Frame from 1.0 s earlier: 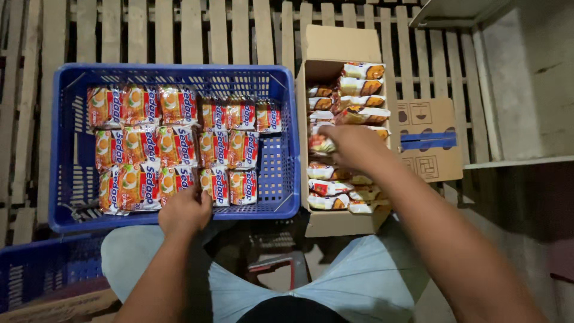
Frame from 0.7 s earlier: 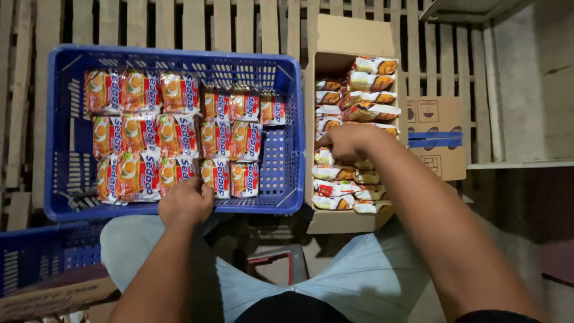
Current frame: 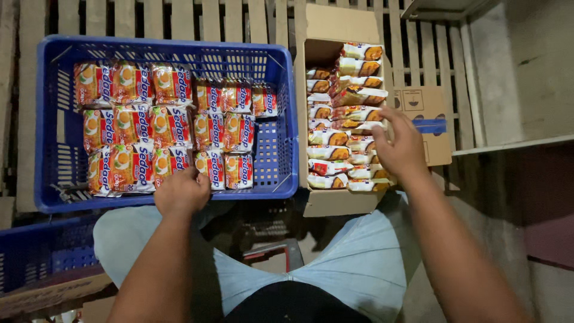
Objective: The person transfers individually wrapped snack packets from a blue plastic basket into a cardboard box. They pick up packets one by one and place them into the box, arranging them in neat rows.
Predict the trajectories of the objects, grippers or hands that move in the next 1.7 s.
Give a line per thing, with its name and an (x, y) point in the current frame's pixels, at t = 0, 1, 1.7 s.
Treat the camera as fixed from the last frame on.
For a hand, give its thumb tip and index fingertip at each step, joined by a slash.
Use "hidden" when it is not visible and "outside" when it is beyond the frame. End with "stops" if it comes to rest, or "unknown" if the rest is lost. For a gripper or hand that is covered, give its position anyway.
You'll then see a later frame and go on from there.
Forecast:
left hand: (201, 177)/(196, 179) (225, 151)/(226, 144) (236, 136)/(218, 126)
right hand: (376, 130)/(379, 116) (380, 159)/(395, 150) (379, 159)/(393, 148)

